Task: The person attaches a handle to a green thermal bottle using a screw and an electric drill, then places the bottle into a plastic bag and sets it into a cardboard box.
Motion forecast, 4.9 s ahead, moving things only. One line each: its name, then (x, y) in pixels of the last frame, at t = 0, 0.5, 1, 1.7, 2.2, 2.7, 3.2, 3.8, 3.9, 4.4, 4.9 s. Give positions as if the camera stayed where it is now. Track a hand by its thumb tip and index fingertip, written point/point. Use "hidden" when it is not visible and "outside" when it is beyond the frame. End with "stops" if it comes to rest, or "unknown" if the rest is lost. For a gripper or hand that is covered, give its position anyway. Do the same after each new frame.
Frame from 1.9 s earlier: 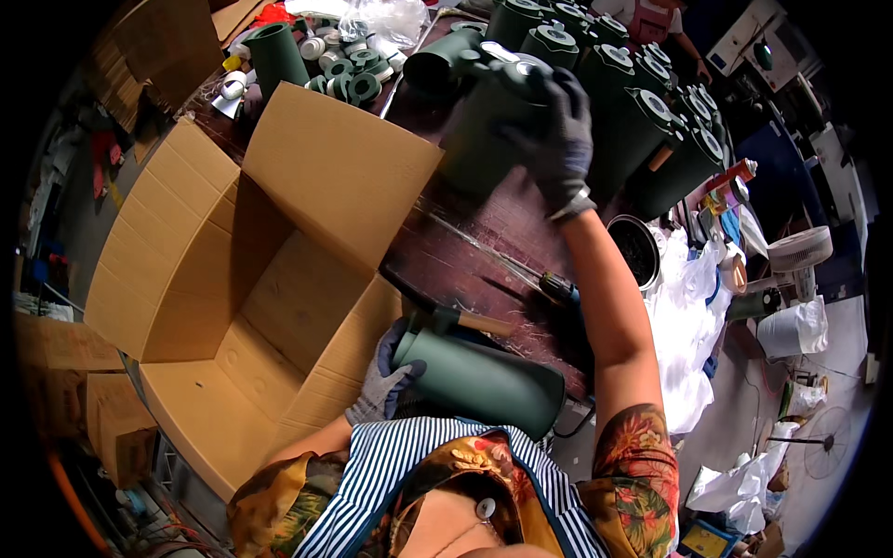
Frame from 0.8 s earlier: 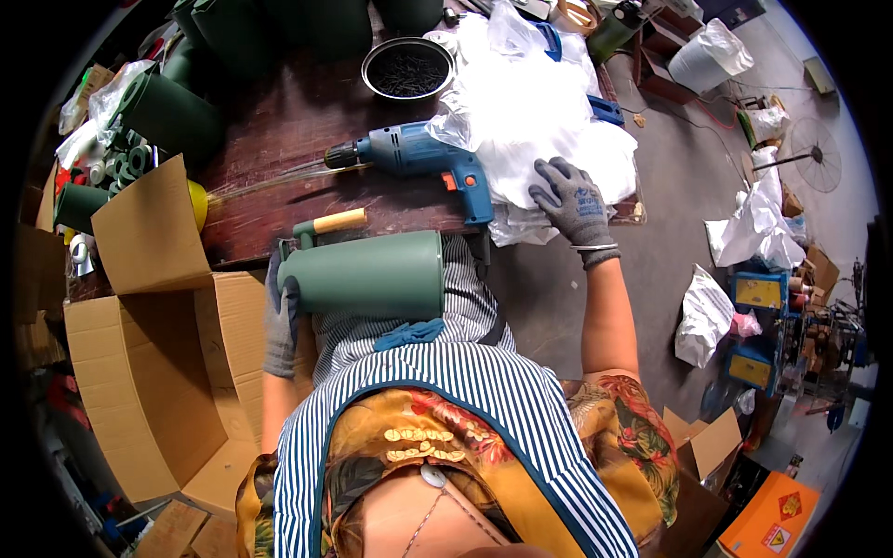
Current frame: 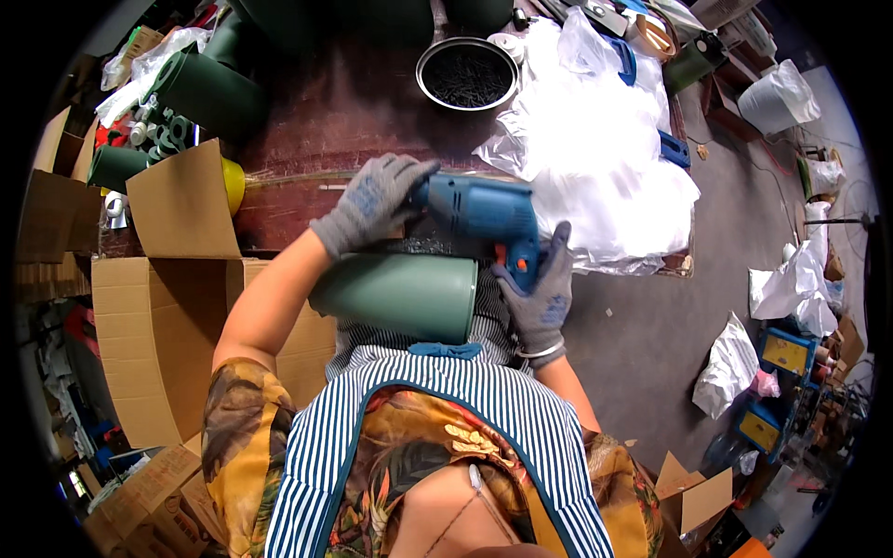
green thermal bottle with wooden handle: (398, 294) (398, 294) (398, 294) (398, 294) (398, 294) (398, 294) (398, 294) (398, 294) (398, 294) (377, 297) (379, 297)
blue electric drill: (481, 209) (535, 257) (531, 251) (547, 239) (551, 241) (551, 242) (552, 242) (552, 244) (551, 244) (573, 262) (558, 258)
small black screw: hidden hidden hidden hidden hidden hidden (390, 177) (394, 178) (393, 180) (411, 231) hidden
left hand: (410, 212)/(437, 160) (477, 124)/(483, 80) (455, 83)/(481, 68) (398, 143)/(399, 122) (390, 152)/(392, 131) (384, 196)/(369, 183) (381, 187)/(385, 183) (375, 184)/(388, 163) (378, 185)/(390, 162) (352, 247)/(360, 217) (356, 247)/(363, 216)
right hand: (496, 272)/(566, 227) (565, 288)/(562, 268) (563, 281)/(559, 263) (572, 286)/(554, 278) (575, 286)/(554, 279) (576, 285)/(553, 280) (579, 282)/(552, 281) (580, 276)/(553, 281) (579, 275)/(552, 280) (608, 278)/(581, 288) (590, 262)/(565, 284)

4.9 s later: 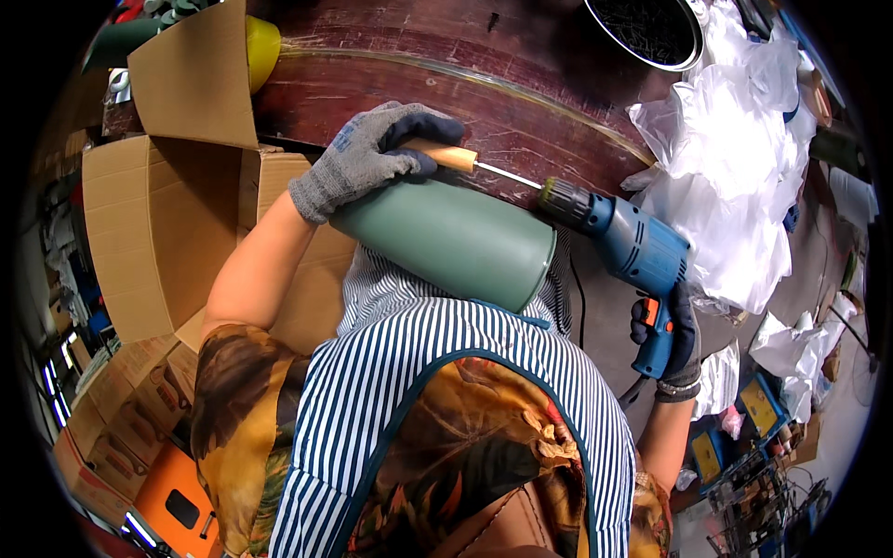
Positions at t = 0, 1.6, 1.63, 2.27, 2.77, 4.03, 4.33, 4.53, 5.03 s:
green thermal bottle with wooden handle: (446, 240) (454, 233) (454, 234) (442, 273) (499, 209) (486, 213) (486, 213) (486, 213) (494, 236)
blue electric drill: (642, 247) (635, 230) (636, 231) (610, 198) (605, 151) stops
clear plastic bag: hidden hidden hidden hidden (741, 182) (719, 127) (637, 85) (553, 60) (500, 219)
left hand: (432, 168)/(451, 127) (429, 171)/(453, 140) (431, 172)/(454, 139) (384, 241)/(401, 190) (552, 277)/(558, 263) (713, 67)/(700, 64) outside (418, 49)/(435, 43) (434, 213)/(446, 157)
right hand: (682, 285)/(645, 288) (679, 276)/(642, 268) (676, 276)/(642, 267) (635, 244)/(626, 222) (749, 189)/(752, 155) (768, 130)/(770, 116) (672, 182)/(664, 135) (627, 215)/(631, 173) (524, 332)/(527, 304)

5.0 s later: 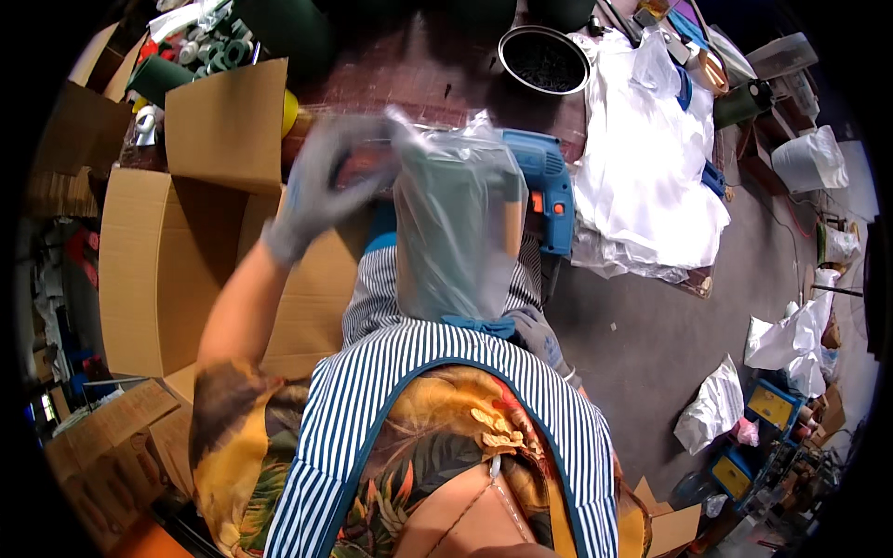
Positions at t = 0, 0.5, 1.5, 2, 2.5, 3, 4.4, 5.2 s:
green thermal bottle with wooden handle: (453, 230) (269, 271) (257, 233) stops
green thermal bottle with wooden handle: (481, 11) (481, 11) (481, 11) (481, 11) (481, 11) (481, 11) (426, 275) (428, 279)
blue electric drill: (537, 163) (537, 163) (523, 178) (537, 216) (538, 212) (544, 218) (598, 258) (592, 245)
clear plastic bag: (456, 216) (285, 262) (258, 229) stops
small black screw: (446, 91) (446, 91) (398, 140) (375, 165) (386, 161) (393, 168) (453, 210) (453, 215)
left hand: (407, 210)/(413, 173) (198, 285)/(189, 232) (440, 90)/(422, 72) (373, 147)/(381, 138) (370, 166)/(388, 154) (423, 50)/(420, 9) (406, 206)/(418, 176) (402, 200)/(415, 178)
right hand: (500, 346)/(498, 321) (492, 326)/(479, 300) (539, 258)/(587, 211) (549, 297)/(567, 268) (550, 294)/(566, 268) (587, 256)/(557, 258) (642, 286)/(609, 291) (642, 269)/(608, 284)

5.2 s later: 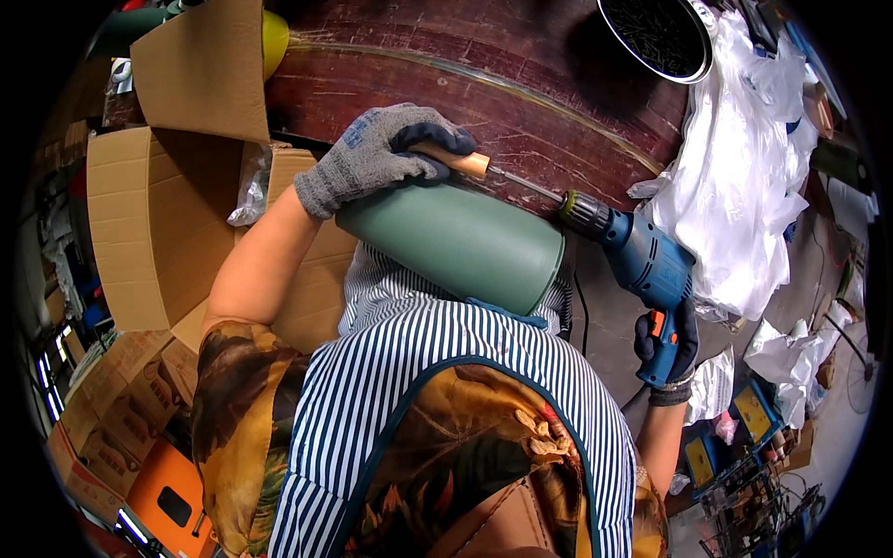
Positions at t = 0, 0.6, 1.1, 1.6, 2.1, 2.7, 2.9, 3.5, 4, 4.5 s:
green thermal bottle with wooden handle: (455, 246) (454, 245) (452, 247) (455, 244) (453, 245) (447, 243) (450, 261) (483, 204) (475, 213) (475, 213)
blue electric drill: (649, 259) (638, 244) (642, 245) (641, 242) (641, 243) (632, 250) (648, 257) (640, 191) stops
clear plastic bag: hidden hidden hidden hidden hidden hidden hidden (773, 152) (771, 141) (772, 118)
left hand: (434, 173)/(453, 143) (432, 171)/(450, 144) (436, 173)/(461, 144) (436, 176)/(459, 149) (440, 173)/(462, 141) (431, 194)/(449, 143) (400, 241)/(407, 197) (554, 256)/(564, 250) unknown
right hand: (690, 303)/(651, 305) (684, 287)/(639, 289) (688, 289)/(643, 292) (685, 283)/(641, 284) (677, 284)/(632, 274) (658, 300)/(635, 274) (657, 299)/(632, 270) (780, 119)/(809, 123) (799, 166)/(788, 141) (790, 151)/(816, 130)

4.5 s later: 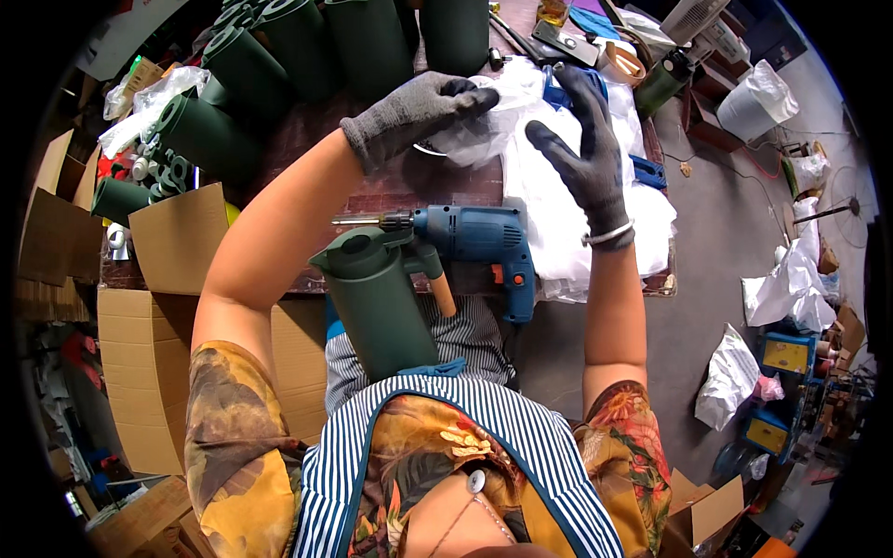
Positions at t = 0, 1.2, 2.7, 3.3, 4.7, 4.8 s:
green thermal bottle with wooden handle: (380, 304) (380, 304) (155, 397) (224, 324) stops
blue electric drill: (477, 234) (477, 234) (477, 234) (486, 232) (499, 273) (498, 273)
clear plastic bag: (491, 123) (399, 170) (159, 391) (224, 324) stops
left hand: (483, 92)/(487, 106) (351, 146)/(363, 141) (151, 420)/(133, 399) (208, 265)/(192, 246) (311, 229)/(305, 207) (370, 166)/(358, 146)
right hand: (532, 125)/(550, 90) (459, 215)/(451, 199) (426, 357)/(408, 335) (507, 303)/(552, 260) (518, 342)/(558, 306) (526, 336)/(548, 309)

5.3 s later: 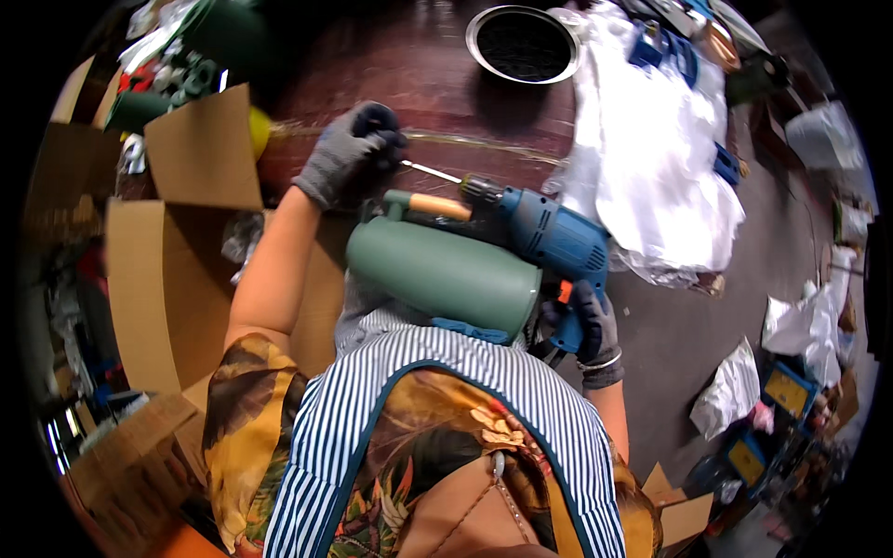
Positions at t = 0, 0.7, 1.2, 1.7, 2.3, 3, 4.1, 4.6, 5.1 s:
green thermal bottle with wooden handle: (444, 275) (444, 275) (440, 285) (399, 267) (401, 265) (401, 259) (416, 235) (424, 261) (424, 261)
blue electric drill: (561, 237) (558, 228) (560, 223) (594, 256) (567, 228) (557, 229) (577, 210) stops
small black screw: (399, 159) (406, 159) (411, 134) (447, 210) hidden hidden hidden hidden hidden
left hand: (393, 130)/(397, 122) (392, 164)/(417, 150) (407, 226)/(408, 184) (377, 208)/(386, 184) (377, 209)/(387, 190) (373, 213)/(387, 194) (488, 268)/(495, 254) (635, 200)/(637, 172) (668, 167)/(664, 165)
right hand: (581, 289)/(574, 278) (593, 276)/(573, 273) (607, 273)/(576, 267) (646, 295)/(614, 300) (621, 264)/(589, 278) (610, 255)/(571, 268) (681, 150)/(709, 115) (747, 177)/(746, 183) (648, 211)/(665, 225)

